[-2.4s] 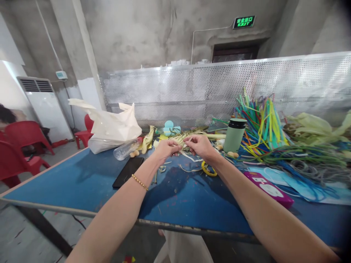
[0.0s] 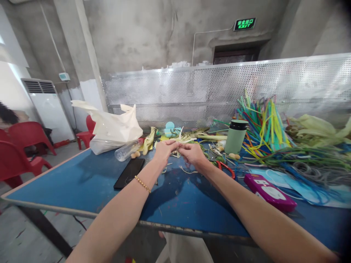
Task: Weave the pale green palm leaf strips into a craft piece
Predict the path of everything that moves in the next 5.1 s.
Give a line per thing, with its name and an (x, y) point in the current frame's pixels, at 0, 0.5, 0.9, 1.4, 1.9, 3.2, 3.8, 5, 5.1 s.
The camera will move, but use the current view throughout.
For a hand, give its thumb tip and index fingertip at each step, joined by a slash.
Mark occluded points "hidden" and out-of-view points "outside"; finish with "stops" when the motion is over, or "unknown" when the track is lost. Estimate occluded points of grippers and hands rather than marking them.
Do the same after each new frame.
left hand: (182, 144)/(180, 144) (180, 143)/(178, 143) (184, 145)/(181, 144) (184, 143)/(180, 144) (183, 144)/(180, 143) (184, 146)/(181, 147) (181, 143)/(179, 144) (191, 158)/(186, 160) (192, 159)/(186, 160)
right hand: (178, 150)/(182, 155) (178, 151)/(181, 156) (183, 142)/(186, 147) (183, 141)/(186, 147) (184, 143)/(186, 147) (181, 150)/(183, 157) (181, 153)/(183, 160) (183, 147)/(186, 149) (182, 147)/(185, 149)

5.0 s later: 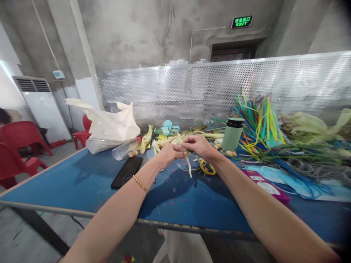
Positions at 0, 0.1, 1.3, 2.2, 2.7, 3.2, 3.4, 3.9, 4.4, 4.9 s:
left hand: (189, 156)/(184, 157) (189, 156)/(184, 158) (183, 149)/(180, 149) (183, 147)/(181, 149) (185, 144)/(180, 149) (185, 148)/(181, 150) (185, 149)/(181, 151) (181, 147)/(181, 147) (181, 147)/(177, 143) (181, 147)/(179, 148)

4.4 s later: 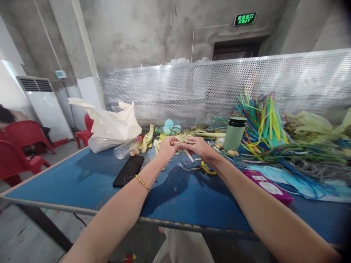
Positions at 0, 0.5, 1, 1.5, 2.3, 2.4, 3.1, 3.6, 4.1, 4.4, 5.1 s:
right hand: (179, 145)/(183, 149) (180, 143)/(184, 145) (180, 143)/(182, 144) (181, 145)/(183, 138) (182, 144)/(183, 138) (182, 144)/(183, 137) (183, 144)/(184, 140) (181, 145)/(183, 150) (182, 146)/(188, 150) stops

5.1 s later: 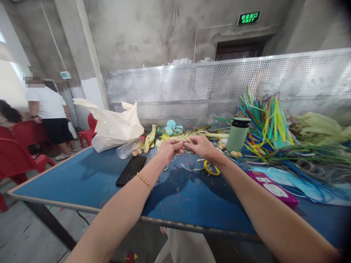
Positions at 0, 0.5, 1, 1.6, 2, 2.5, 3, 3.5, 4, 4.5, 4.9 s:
left hand: (187, 143)/(185, 145) (187, 146)/(185, 146) (189, 146)/(185, 148) (187, 146)/(185, 147) (185, 146)/(186, 145) (185, 145)/(184, 145) (185, 145)/(184, 146) (190, 145)/(187, 148) (190, 144)/(186, 147) (188, 147)/(183, 149) (189, 152)/(187, 153)
right hand: (184, 144)/(190, 149) (186, 145)/(191, 151) (186, 145)/(191, 151) (186, 145)/(193, 150) (185, 144)/(193, 150) (185, 145)/(193, 150) (185, 144)/(190, 149) (186, 141)/(188, 145) (187, 143)/(188, 146) (187, 142)/(188, 146) (184, 144)/(184, 145)

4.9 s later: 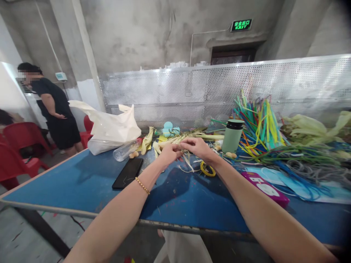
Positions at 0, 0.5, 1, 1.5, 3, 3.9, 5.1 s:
left hand: (185, 154)/(184, 154) (184, 150)/(182, 150) (185, 154)/(183, 156) (188, 150)/(186, 156) (175, 142)/(174, 141) (182, 145)/(182, 144) (184, 145)/(183, 143)
right hand: (181, 146)/(180, 147) (182, 144)/(186, 148) (179, 148)/(182, 149) (182, 145)/(185, 147) (180, 153)/(178, 154) (179, 149)/(178, 152) (182, 142)/(183, 145)

